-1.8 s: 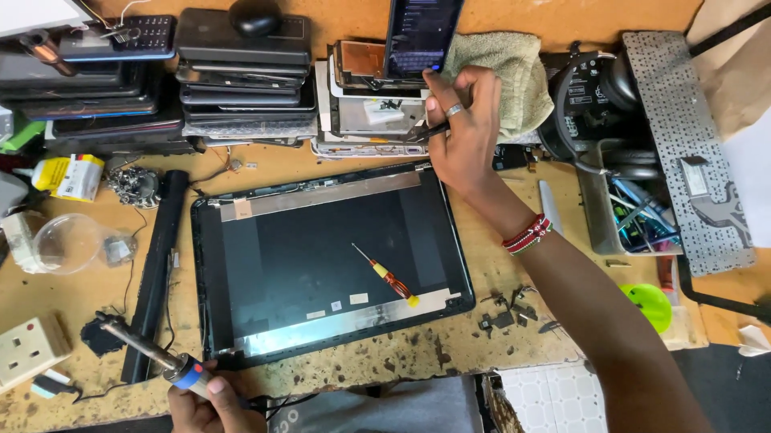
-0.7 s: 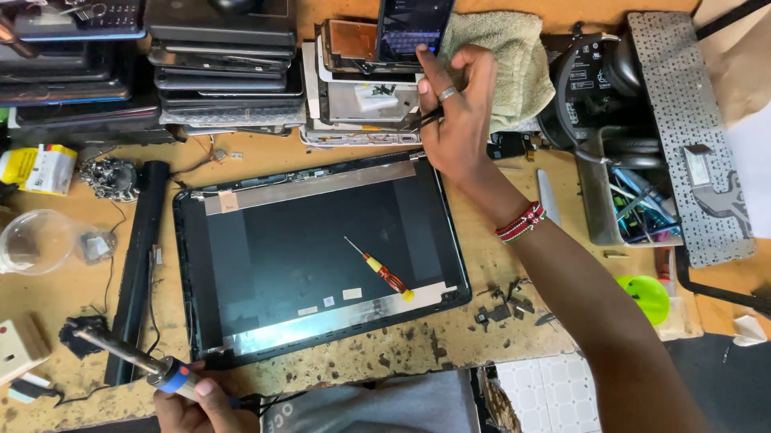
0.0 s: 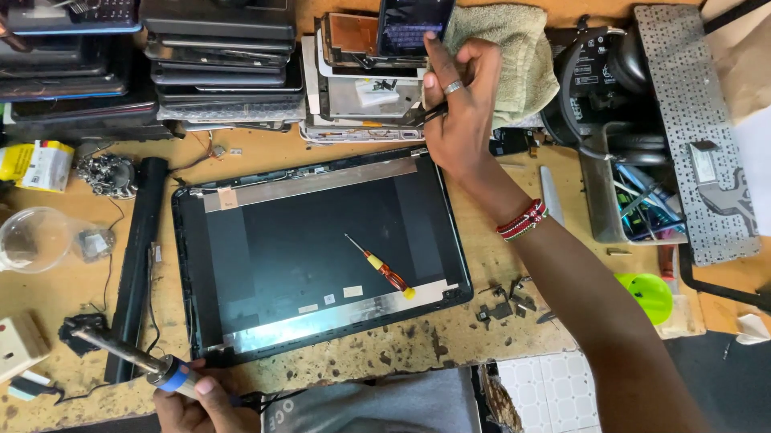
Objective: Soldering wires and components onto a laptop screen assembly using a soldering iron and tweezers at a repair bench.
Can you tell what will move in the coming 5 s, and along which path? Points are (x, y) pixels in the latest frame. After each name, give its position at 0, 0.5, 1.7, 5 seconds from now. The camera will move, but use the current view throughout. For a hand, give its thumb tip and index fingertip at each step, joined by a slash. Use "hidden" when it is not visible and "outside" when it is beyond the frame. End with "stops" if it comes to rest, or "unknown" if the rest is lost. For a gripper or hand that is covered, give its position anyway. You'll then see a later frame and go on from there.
black tweezers: (431, 113) (406, 114) (431, 113) (467, 56)
right hand: (437, 72)/(430, 34) (413, 72)/(390, 35) (440, 70)/(429, 44) (478, 6)/outside

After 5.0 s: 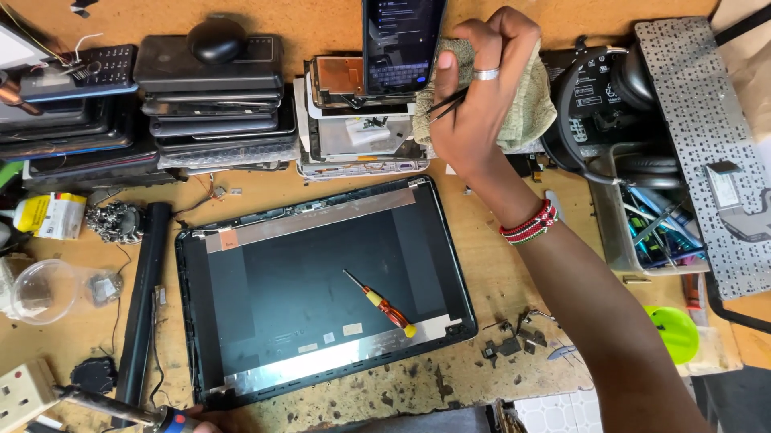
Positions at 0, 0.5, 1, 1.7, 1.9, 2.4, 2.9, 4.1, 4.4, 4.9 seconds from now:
blue and grey soldering iron: hidden hidden (175, 414) (181, 410) (182, 408) (183, 409) (185, 411) (186, 413) (199, 416) outside
black tweezers: (451, 102) (439, 100) (428, 88) (411, 87) (409, 87) (407, 89) (402, 93) (531, 146) (518, 287) (475, 400)
right hand: (455, 55)/(455, 31) (439, 52)/(443, 2) (430, 35)/outside (412, 32)/outside (409, 38)/outside (409, 39)/outside (405, 36)/outside (524, 128)/(527, 67) (475, 277)/(477, 257) (469, 405)/(458, 384)

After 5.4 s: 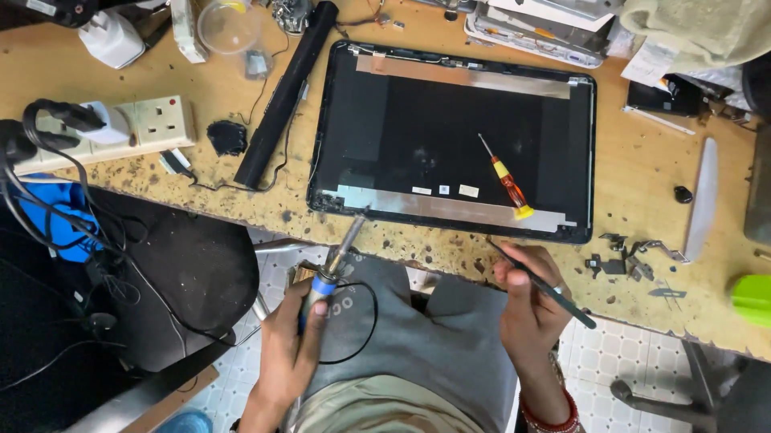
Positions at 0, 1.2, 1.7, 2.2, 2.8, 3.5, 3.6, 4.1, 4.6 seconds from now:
blue and grey soldering iron: (324, 285) (330, 291) (327, 302) (335, 305) (354, 328) (377, 329) (375, 328) stops
black tweezers: (541, 284) (448, 268) (448, 267) (449, 265) (469, 243) (478, 241) (476, 241) (474, 240) (465, 240)
left hand: (320, 306)/(323, 288) (326, 310)/(331, 301) (318, 324)/(323, 310) (327, 330)/(330, 316) (354, 344)/(363, 360) (374, 338)/(391, 360) (373, 337)/(393, 355) (372, 337)/(391, 354) (366, 337)/(389, 354)
right hand: (516, 272)/(505, 248) (425, 265)/(433, 258) (425, 263)/(435, 257) (428, 262)/(436, 256) (454, 244)/(464, 233) (463, 244)/(471, 234) (462, 243)/(472, 234) (461, 242)/(467, 233) (459, 246)/(457, 235)

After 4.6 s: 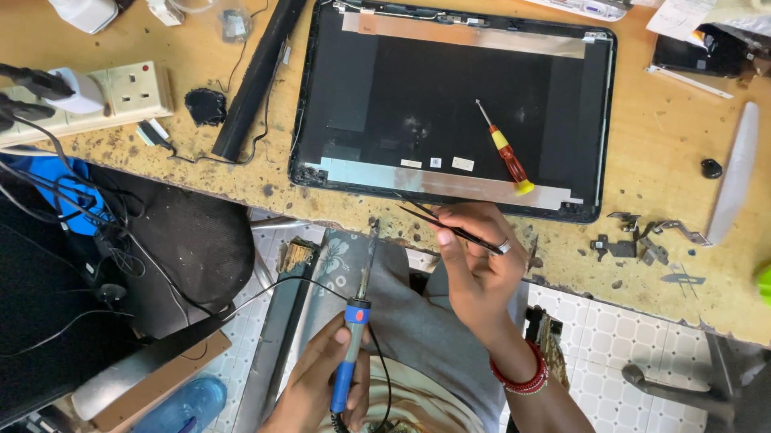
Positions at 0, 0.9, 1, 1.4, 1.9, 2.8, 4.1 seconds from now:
blue and grey soldering iron: (357, 313) (355, 310) (354, 310) (354, 310) (353, 310) (356, 309) (292, 291)
black tweezers: (452, 227) (446, 223) (445, 222) (444, 224) (443, 223) (451, 228) (490, 227)
left hand: (349, 325)/(375, 343) (346, 323)/(373, 343) (343, 323)/(371, 343) (344, 322)/(370, 341) (345, 323)/(369, 343) (347, 322)/(371, 344) (254, 344)/(295, 309)
right hand: (444, 234)/(444, 221) (443, 229)/(460, 227) (442, 229)/(460, 225) (441, 229)/(457, 224) (438, 230)/(460, 225) (451, 234)/(471, 233) (491, 237)/(509, 229)

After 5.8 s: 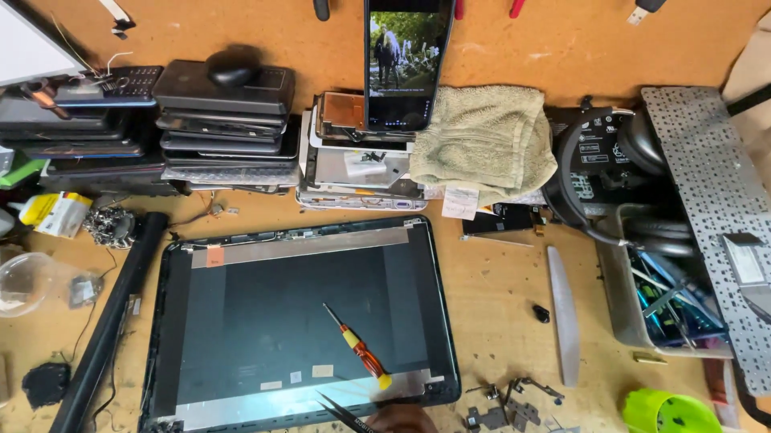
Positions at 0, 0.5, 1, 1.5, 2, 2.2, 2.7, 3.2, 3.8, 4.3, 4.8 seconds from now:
black tweezers: (349, 417) (348, 412) (373, 409) outside outside outside outside outside outside outside outside
right hand: outside/(382, 413) (374, 426)/(377, 402) (370, 415)/(378, 411) outside/(384, 432) outside outside outside outside outside outside outside

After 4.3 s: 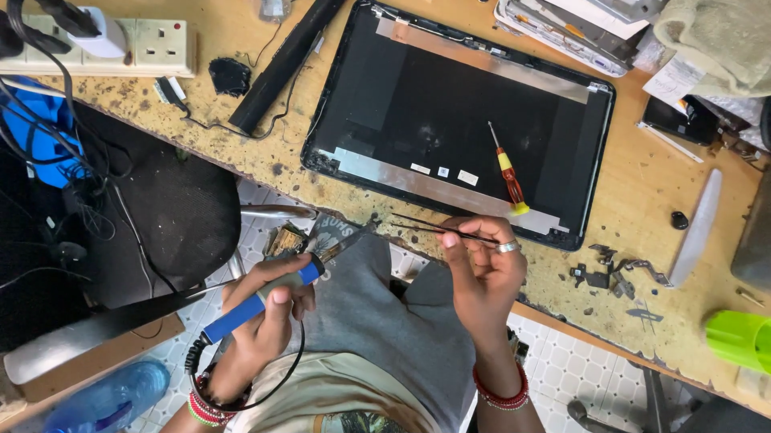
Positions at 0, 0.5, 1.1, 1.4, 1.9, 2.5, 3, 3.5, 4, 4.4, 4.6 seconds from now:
blue and grey soldering iron: (310, 272) (311, 272) (285, 267) (282, 257) (293, 260) (293, 258) (294, 252) (299, 252) (292, 245) stops
black tweezers: (447, 231) (447, 228) (447, 228) (464, 249) (425, 259) (448, 244) (410, 247) (431, 250) (427, 246) (425, 245) (411, 244)
left hand: (282, 290)/(305, 260) (283, 290)/(306, 261) (251, 294)/(278, 256) (254, 290)/(274, 251) (267, 291)/(291, 254) (265, 286)/(291, 252) (283, 298)/(300, 252) (294, 289)/(309, 260) (279, 299)/(312, 269) (284, 297)/(313, 271) (287, 296)/(313, 271)
right hand: (448, 236)/(460, 231) (448, 234)/(460, 230) (458, 235)/(456, 230) (453, 248)/(470, 245) (409, 257)/(422, 253) (439, 242)/(452, 242) (405, 247)/(412, 250) (425, 252)/(433, 248) (423, 246)/(431, 243) (419, 246)/(424, 245) (413, 248)/(407, 250)

